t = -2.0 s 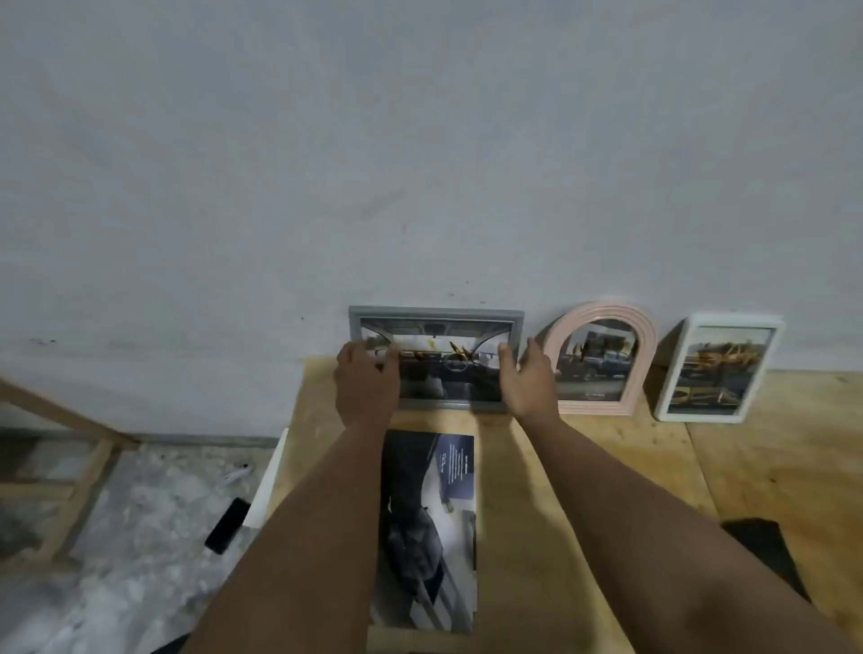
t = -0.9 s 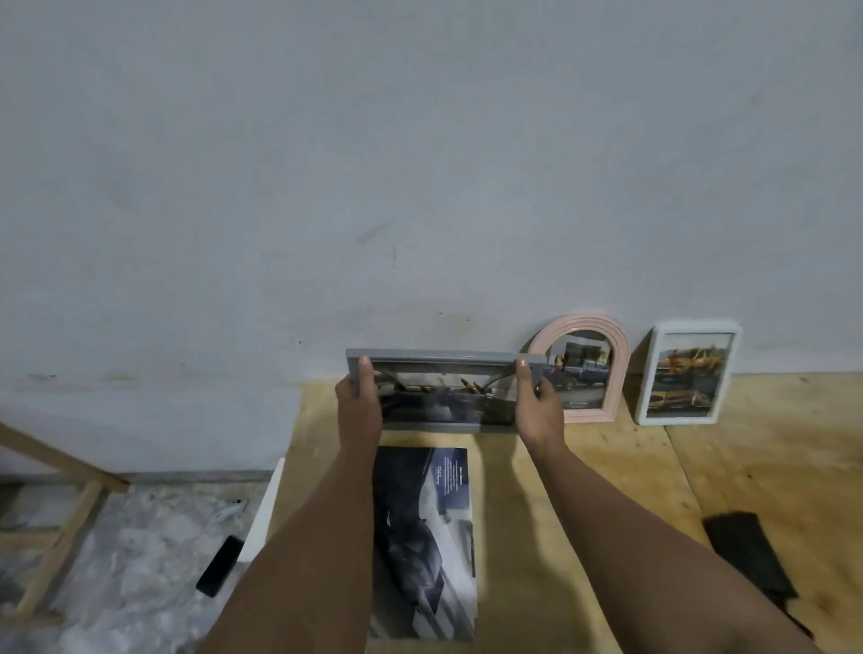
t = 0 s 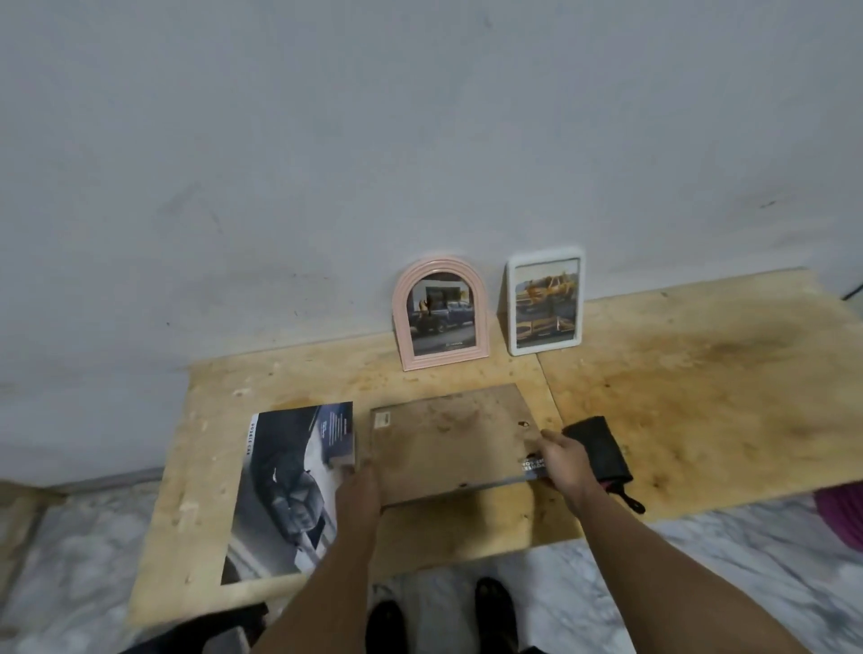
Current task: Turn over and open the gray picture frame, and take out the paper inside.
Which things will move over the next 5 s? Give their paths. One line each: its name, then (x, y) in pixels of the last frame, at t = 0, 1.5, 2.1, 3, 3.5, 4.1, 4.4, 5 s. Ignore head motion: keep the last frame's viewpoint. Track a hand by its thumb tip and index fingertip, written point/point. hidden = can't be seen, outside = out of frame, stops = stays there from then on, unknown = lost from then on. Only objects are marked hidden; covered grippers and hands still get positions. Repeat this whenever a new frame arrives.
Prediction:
brown backing board: (452, 442) (451, 454) (448, 453) (529, 427) (626, 388) stops
dark purple car brochure page with white strip: (531, 465) (461, 448) (461, 448) (461, 448) (461, 448) (461, 448) (455, 443) (450, 441)
left hand: (368, 455)/(379, 475) (401, 485)/(379, 486) (405, 488)/(388, 494) (404, 493)/(400, 500) (411, 487)/(404, 501) (399, 487)/(393, 497) (415, 512)/(386, 483) (415, 516)/(382, 475)
right hand: (532, 446)/(533, 441) (540, 475)/(534, 478) (529, 461)/(542, 458) (626, 438)/(616, 403) (738, 392)/(737, 377) (528, 414)/(530, 396) (495, 440)/(510, 397) (492, 439)/(503, 395)

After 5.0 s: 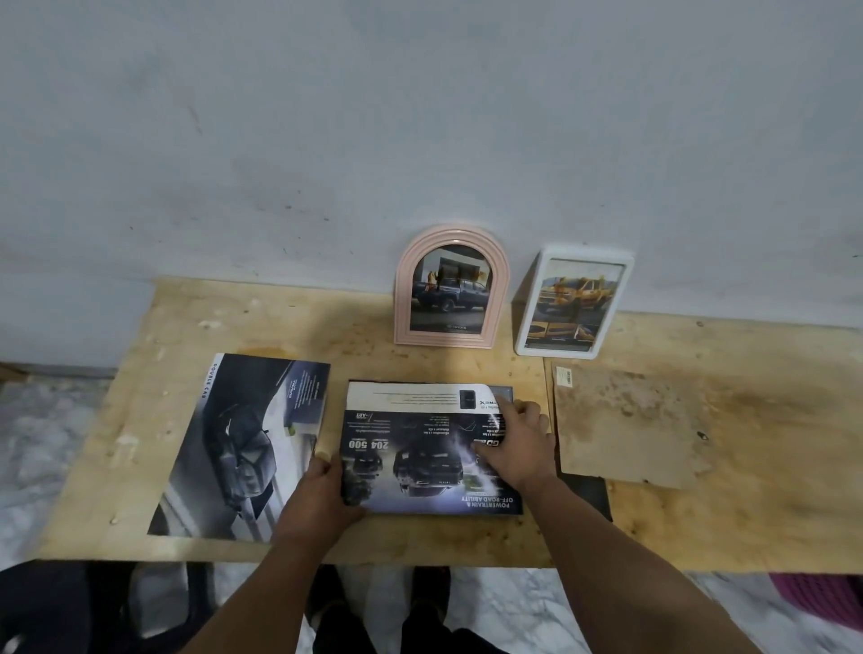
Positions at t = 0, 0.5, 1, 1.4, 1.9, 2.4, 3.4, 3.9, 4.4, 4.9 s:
dark purple car brochure page with white strip: (427, 448) (437, 445) (311, 410) (159, 445) (178, 464) (193, 462) (157, 457) (140, 457) stops
Hilux Travo page with gray car seat photo on reverse: (243, 446) (243, 446) (243, 446) (243, 446) (279, 450) (284, 457) (367, 411) (428, 454) (429, 446) (425, 447)
left hand: (371, 510)/(345, 455) (378, 492)/(342, 450) (227, 463)/(232, 459) (77, 525)/(72, 532) (127, 546)/(105, 512) (162, 560)/(138, 499) (205, 444)/(225, 453) (338, 458)/(348, 450) (373, 466)/(348, 429) (375, 484)/(353, 425)
right hand: (473, 446)/(497, 400) (501, 423)/(502, 390) (393, 391)/(388, 367) (219, 389)/(201, 382) (231, 418)/(257, 354) (251, 433)/(276, 353) (391, 382)/(406, 380) (492, 459)/(507, 449) (499, 460)/(514, 442) (496, 470)/(511, 434)

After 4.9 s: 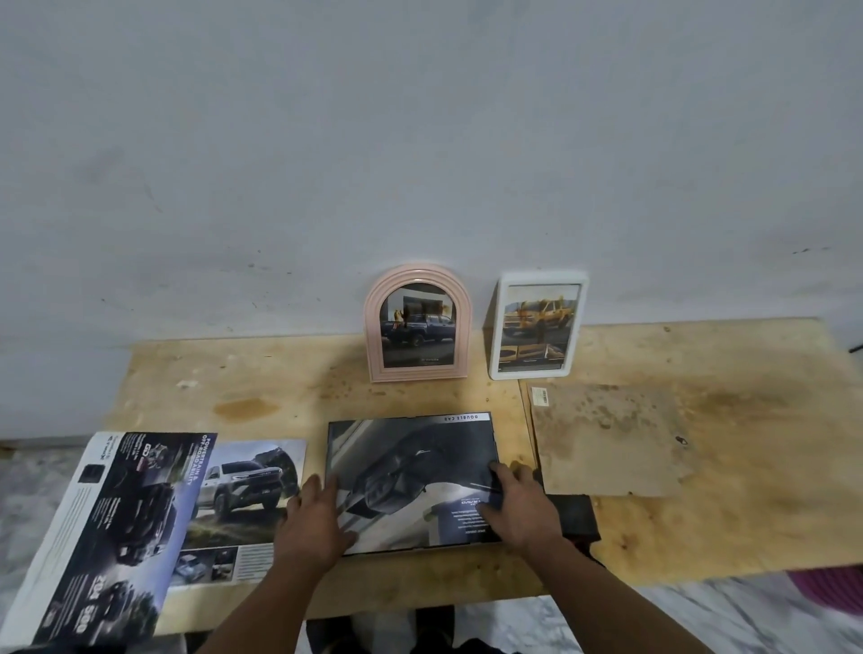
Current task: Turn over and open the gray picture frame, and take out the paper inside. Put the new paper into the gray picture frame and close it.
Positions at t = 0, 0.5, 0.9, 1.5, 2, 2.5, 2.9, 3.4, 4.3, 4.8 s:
brown backing board: (608, 440) (604, 441) (600, 442) (621, 449) (490, 457) (436, 467) (438, 475) (419, 476) (416, 484) (413, 490)
Hilux Travo page with gray car seat photo on reverse: (413, 483) (423, 480) (425, 478) (418, 487) (362, 497) (323, 499) (322, 494) hidden hidden hidden
left hand: (359, 530)/(333, 471) (375, 520)/(329, 480) (377, 555)/(325, 477) (378, 553)/(324, 485) (367, 555)/(319, 486) (361, 554)/(325, 489) (361, 561)/(323, 486) (357, 556)/(321, 486) (350, 551)/(327, 489) (363, 476)/(349, 425)
right hand: (479, 501)/(492, 462) (647, 445)/(676, 453) (630, 457)/(683, 475) (696, 486)/(729, 470) (554, 477)/(585, 443) (488, 497)/(526, 471) (491, 505)/(527, 471) (467, 515)/(509, 491) (444, 523)/(464, 468) (419, 503)/(427, 432)

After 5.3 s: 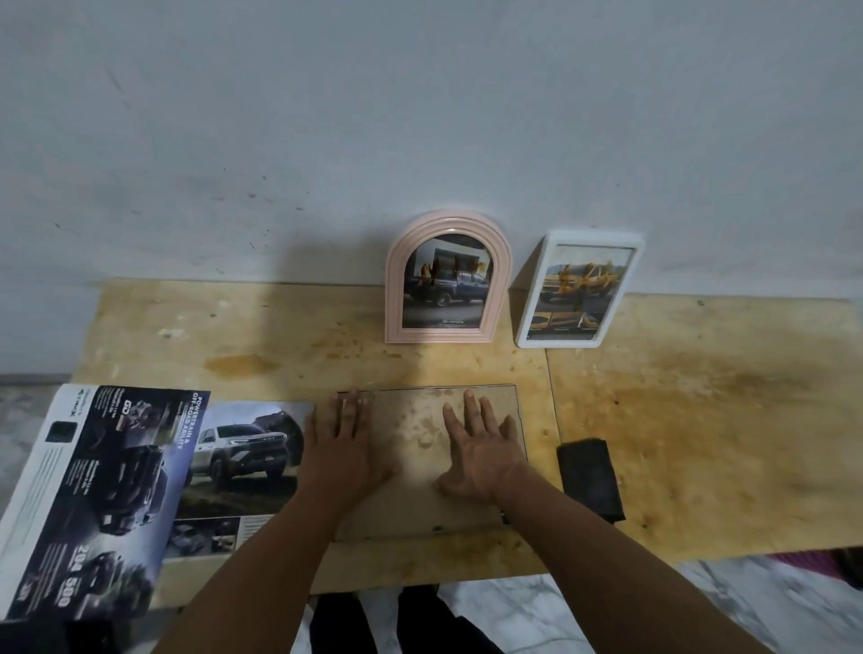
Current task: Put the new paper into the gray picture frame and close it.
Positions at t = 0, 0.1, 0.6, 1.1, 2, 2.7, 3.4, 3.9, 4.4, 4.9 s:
gray picture frame: (425, 460) (425, 460) (425, 460) (425, 460) (425, 460) (437, 465) (455, 435) (464, 428) (449, 442) (440, 458)
Hilux Travo page with gray car seat photo on reverse: hidden hidden hidden hidden hidden hidden hidden (458, 415) (444, 430) (434, 452)
left hand: (400, 458)/(361, 395) (397, 456)/(360, 396) (396, 459)/(388, 406) (420, 489)/(385, 409) (371, 525)/(354, 470) (364, 526)/(345, 477) (317, 463)/(342, 453) (329, 397)/(357, 407) (333, 436)/(350, 440) (357, 451)/(362, 445)
right hand: (436, 482)/(448, 403) (437, 484)/(449, 403) (458, 466)/(473, 396) (459, 470)/(472, 398) (482, 516)/(486, 452) (505, 491)/(521, 474) (581, 421)/(549, 434) (573, 375)/(546, 383) (554, 395)/(534, 405) (524, 444)/(520, 445)

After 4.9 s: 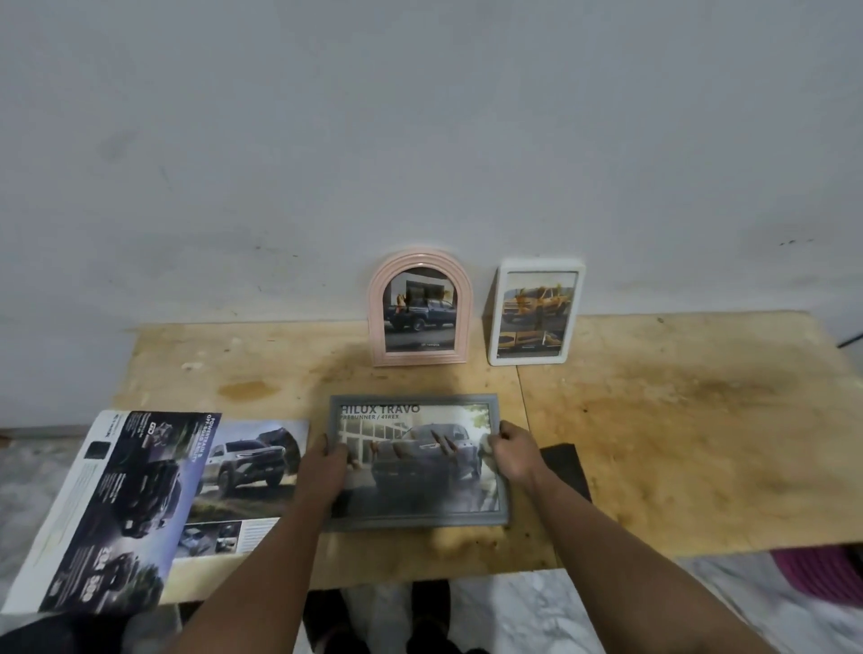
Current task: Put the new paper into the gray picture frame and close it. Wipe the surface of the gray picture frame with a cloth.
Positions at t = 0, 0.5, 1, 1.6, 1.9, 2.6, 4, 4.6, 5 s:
black and red cloth: (568, 469) (556, 482) (555, 476) (481, 472) (443, 512) (355, 430) (364, 412) (359, 502) (369, 444)
left hand: (342, 452)/(348, 448) (340, 491)/(330, 474) (337, 521)/(326, 498) (332, 546)/(317, 499) (343, 537)/(320, 473) (361, 532)/(323, 455) stops
right hand: (492, 445)/(489, 446) (552, 471)/(587, 466) (548, 486)/(558, 489) (467, 487)/(461, 488) (430, 527)/(424, 524) (349, 439)/(357, 428) (357, 428)/(361, 417) (361, 508)/(361, 507) (371, 463)/(371, 444)

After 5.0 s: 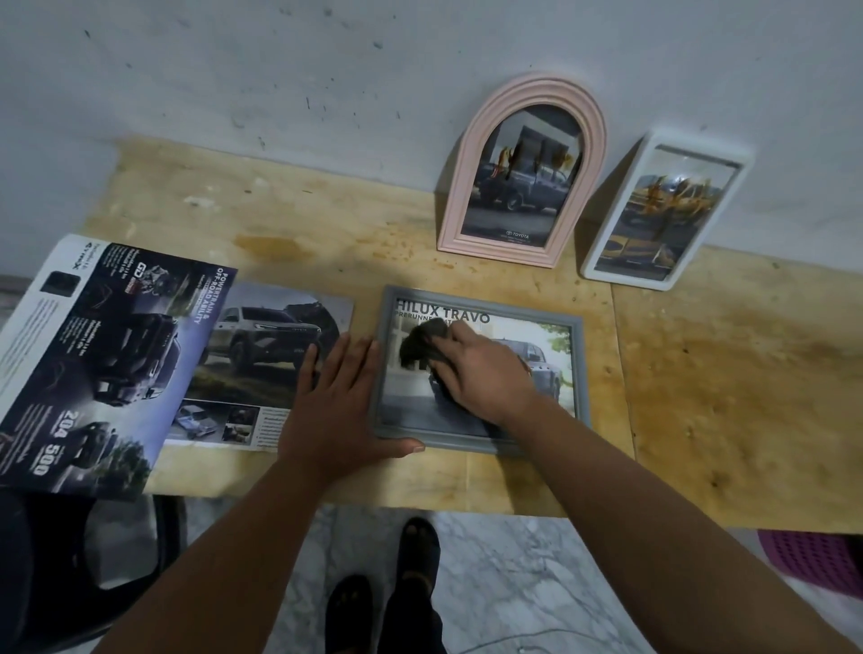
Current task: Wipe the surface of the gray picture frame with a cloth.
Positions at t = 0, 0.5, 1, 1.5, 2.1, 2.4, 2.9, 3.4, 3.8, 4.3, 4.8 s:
black and red cloth: (423, 344) (426, 338) (414, 403) (449, 342) (452, 313) (445, 388) (448, 318) (481, 391) (512, 333) (463, 326) (450, 371)
right hand: (435, 363)/(433, 341) (440, 343)/(434, 338) (429, 418)/(417, 405) (458, 357)/(453, 340) (464, 325)/(458, 309) (464, 400)/(459, 387) (459, 326)/(457, 321) (494, 374)/(485, 389) (548, 310)/(499, 314) (467, 342)/(468, 328) (463, 371)/(453, 364)

